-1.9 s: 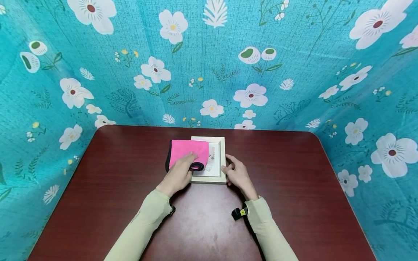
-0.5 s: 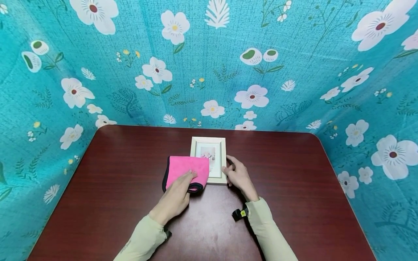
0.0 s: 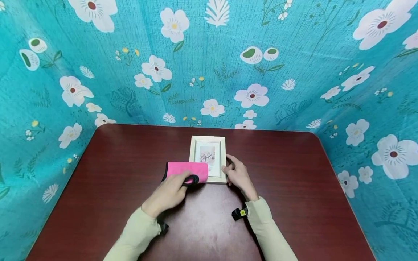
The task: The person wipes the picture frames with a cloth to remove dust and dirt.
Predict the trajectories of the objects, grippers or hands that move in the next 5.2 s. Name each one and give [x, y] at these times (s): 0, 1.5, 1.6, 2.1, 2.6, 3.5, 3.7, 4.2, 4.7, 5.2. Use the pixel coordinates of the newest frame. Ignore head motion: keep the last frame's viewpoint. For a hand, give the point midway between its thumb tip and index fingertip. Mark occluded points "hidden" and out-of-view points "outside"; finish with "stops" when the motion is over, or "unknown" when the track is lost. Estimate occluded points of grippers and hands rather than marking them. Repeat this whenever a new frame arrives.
pink cloth with black trim: [186, 173] [196, 147] [197, 148] [207, 147] [210, 148] [199, 136] [186, 123] [194, 148] [195, 151] [201, 152]
left hand: [193, 180] [212, 151] [213, 151] [222, 153] [224, 155] [196, 136] [186, 129] [211, 151] [215, 152] [222, 156]

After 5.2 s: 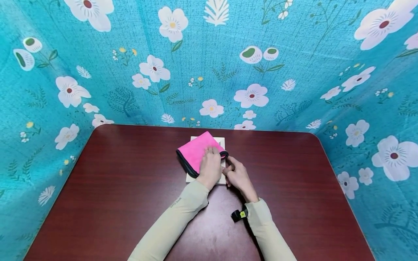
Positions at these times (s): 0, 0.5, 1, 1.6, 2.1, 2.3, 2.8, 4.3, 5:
pink cloth with black trim: [201, 153] [207, 154] [209, 156] [185, 124] [191, 153] [192, 156] [197, 160] [184, 140] [191, 164]
left hand: [221, 157] [228, 158] [216, 152] [185, 128] [206, 159] [209, 162] [216, 166] [183, 144] [209, 169]

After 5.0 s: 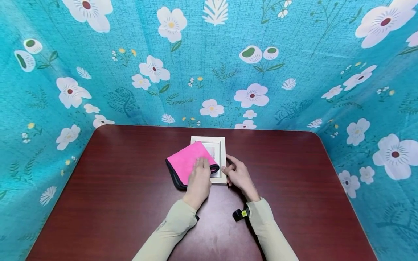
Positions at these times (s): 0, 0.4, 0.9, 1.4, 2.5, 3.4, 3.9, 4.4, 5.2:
pink cloth with black trim: [191, 164] [193, 166] [203, 165] [208, 159] [194, 152] [206, 153] [208, 153] [195, 139] [195, 148]
left hand: [210, 169] [212, 168] [221, 168] [221, 158] [211, 155] [223, 155] [222, 156] [195, 134] [214, 154]

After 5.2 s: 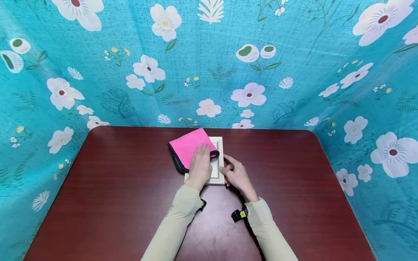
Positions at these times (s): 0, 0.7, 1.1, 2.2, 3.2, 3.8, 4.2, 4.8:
pink cloth with black trim: [192, 149] [199, 158] [195, 163] [185, 181] [203, 181] [167, 164] [174, 179] [184, 177]
left hand: [211, 154] [217, 165] [208, 166] [204, 185] [222, 185] [169, 170] [194, 178] [204, 182]

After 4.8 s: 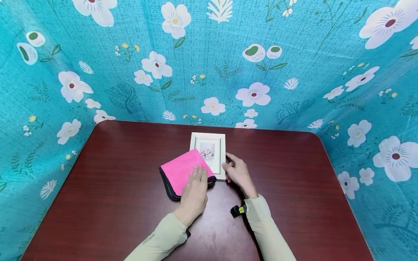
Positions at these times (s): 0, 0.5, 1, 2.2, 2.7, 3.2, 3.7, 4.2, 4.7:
pink cloth with black trim: [187, 173] [199, 173] [203, 174] [181, 187] [194, 186] [210, 184] [200, 183] [170, 169] [201, 178]
left hand: [206, 179] [221, 180] [223, 181] [198, 193] [212, 193] [226, 193] [205, 187] [183, 171] [221, 185]

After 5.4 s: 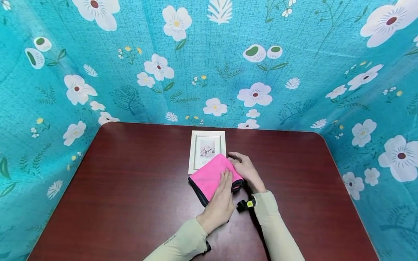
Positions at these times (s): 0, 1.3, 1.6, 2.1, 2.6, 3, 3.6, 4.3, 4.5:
pink cloth with black trim: [215, 179] [213, 201] [213, 201] [213, 202] [213, 202] [215, 200] [230, 183] [250, 126] [232, 137]
left hand: [234, 183] [229, 215] [228, 212] [203, 167] [193, 151] [197, 151] stops
right hand: [233, 156] [244, 156] [242, 158] [234, 171] [231, 185] [227, 192] [240, 174] [255, 129] [234, 132]

